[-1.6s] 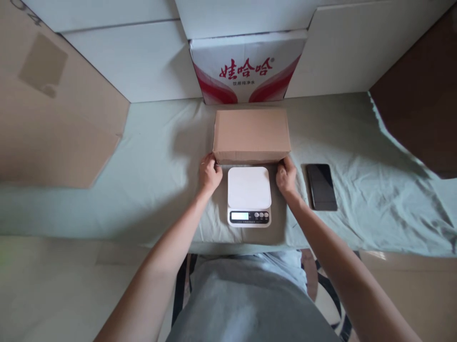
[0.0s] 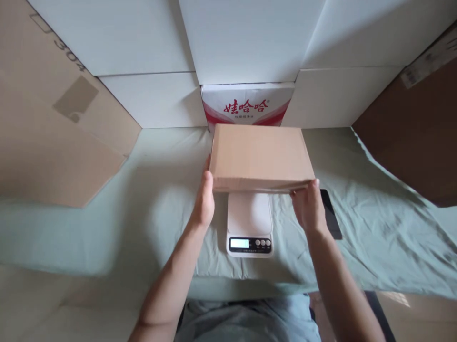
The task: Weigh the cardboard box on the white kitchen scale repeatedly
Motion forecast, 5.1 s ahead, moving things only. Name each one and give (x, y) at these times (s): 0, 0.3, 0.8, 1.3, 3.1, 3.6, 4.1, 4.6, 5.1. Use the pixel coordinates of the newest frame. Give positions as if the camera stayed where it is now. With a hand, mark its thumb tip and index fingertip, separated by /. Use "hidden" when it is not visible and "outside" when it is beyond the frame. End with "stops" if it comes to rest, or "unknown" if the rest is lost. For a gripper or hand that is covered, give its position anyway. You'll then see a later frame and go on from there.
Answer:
small brown cardboard box: (261, 159) (257, 192) (254, 195) (255, 195) (252, 160) (255, 184) (255, 195) (255, 195) (259, 171)
right hand: (315, 178)/(291, 167) (309, 220)/(290, 203) (325, 226)/(301, 204) (313, 225)/(297, 207) unknown

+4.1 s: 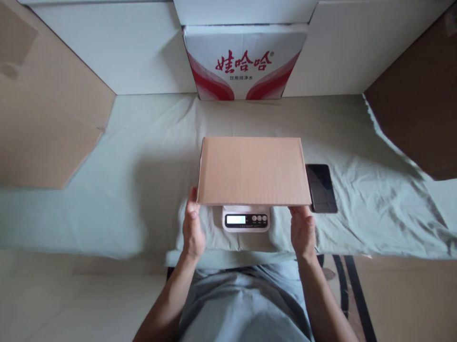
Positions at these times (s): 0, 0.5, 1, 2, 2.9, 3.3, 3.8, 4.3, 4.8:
small brown cardboard box: (253, 171) (254, 172) (260, 143) (249, 132) (250, 129) (261, 145) (253, 172) stops
left hand: (192, 211)/(199, 192) (192, 211)/(201, 198) (196, 203)/(204, 176) (206, 158)/(207, 147) (207, 164)/(206, 145) (199, 211)/(199, 176) (200, 231)/(198, 199) (191, 222)/(184, 197) (191, 228)/(192, 199)
right hand: (315, 216)/(292, 193) (309, 209)/(289, 196) (334, 204)/(307, 177) (292, 160)/(282, 144) unknown

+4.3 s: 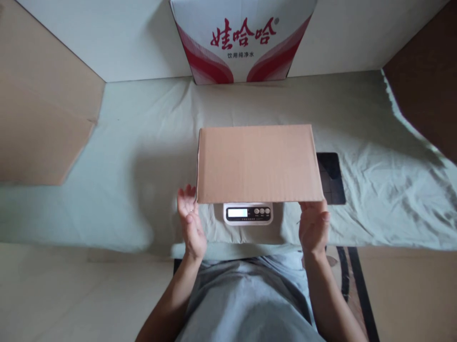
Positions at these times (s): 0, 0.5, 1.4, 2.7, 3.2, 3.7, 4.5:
small brown cardboard box: (258, 164) (258, 164) (250, 118) (259, 141) (257, 161) (256, 162) (271, 97)
left hand: (189, 217)/(181, 191) (189, 225)/(188, 194) (200, 150)/(204, 132) (188, 205)/(197, 182) (194, 212)/(200, 191) (195, 207)/(201, 196) (201, 190)/(196, 153)
right hand: (328, 213)/(314, 186) (333, 218)/(316, 192) (305, 148)/(286, 133) (335, 207)/(313, 176) (317, 217)/(302, 190) (318, 206)/(298, 187) (343, 183)/(321, 153)

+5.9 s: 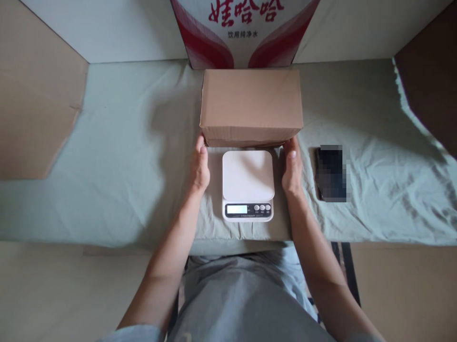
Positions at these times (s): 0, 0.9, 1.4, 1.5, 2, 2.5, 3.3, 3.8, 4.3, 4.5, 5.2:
small brown cardboard box: (251, 107) (256, 154) (258, 155) (258, 155) (258, 152) (264, 88) (253, 107) (253, 108) (264, 113) (261, 144) (260, 152)
left hand: (200, 149)/(202, 132) (196, 220)/(196, 188) (191, 216)/(186, 188) (191, 216)/(186, 188) (198, 221)/(200, 187) (196, 155)/(197, 125) (198, 149)/(190, 134) (207, 149)/(204, 130) (198, 193)/(203, 164) (202, 210)/(202, 181) (201, 213)/(197, 186)
right hand: (296, 153)/(290, 131) (313, 227)/(308, 192) (320, 226)/(311, 194) (320, 225)/(311, 193) (317, 221)/(306, 186) (321, 157)/(311, 128) (307, 153)/(307, 134) (294, 153)/(290, 130) (322, 197)/(316, 159) (315, 219)/(307, 181) (307, 219)/(303, 189)

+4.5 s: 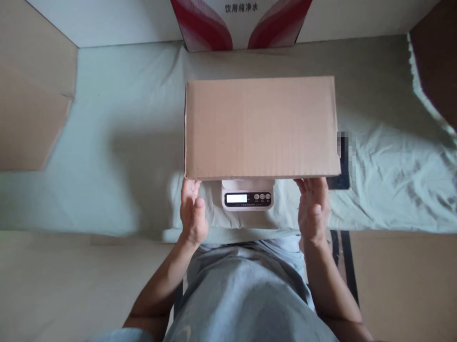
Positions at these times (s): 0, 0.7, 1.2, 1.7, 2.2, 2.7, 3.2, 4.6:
small brown cardboard box: (261, 128) (261, 138) (261, 138) (269, 93) (257, 74) (250, 91) (250, 91) (259, 136)
left hand: (201, 198)/(200, 168) (201, 201)/(195, 174) (196, 198)/(191, 174) (201, 190)/(188, 149) (199, 131)/(191, 102) (196, 135)/(183, 115) (196, 139)/(195, 120) (193, 190)/(194, 177)
right hand: (317, 206)/(310, 167) (309, 207)/(305, 176) (312, 204)/(305, 177) (329, 194)/(328, 148) (310, 137)/(305, 105) (302, 136)/(299, 116) (295, 139)/(294, 117) (289, 193)/(291, 179)

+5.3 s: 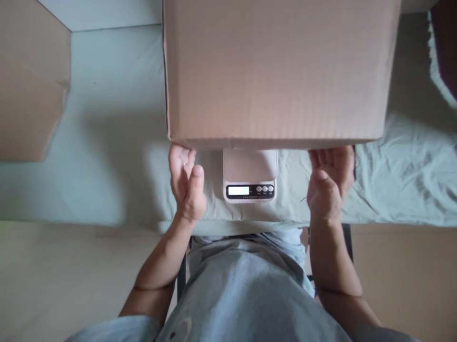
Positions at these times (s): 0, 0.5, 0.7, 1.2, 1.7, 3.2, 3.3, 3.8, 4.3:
small brown cardboard box: (278, 68) (264, 53) (259, 69) (256, 76) (262, 71) (266, 118) (267, 118) (282, 68) (259, 68)
left hand: (200, 169)/(195, 141) (201, 119)/(199, 95) (205, 123)/(202, 104) (199, 125)/(193, 111) (208, 121)/(204, 104) (207, 181)/(198, 167) (208, 184)/(197, 167) (219, 159)/(198, 129) (217, 124)/(205, 103)
right hand: (317, 175)/(326, 138) (305, 121)/(305, 95) (297, 125)/(296, 103) (298, 129)/(303, 110) (299, 130)/(297, 107) (297, 181)/(302, 164) (302, 183)/(309, 163) (318, 157)/(327, 123) (293, 121)/(292, 105)

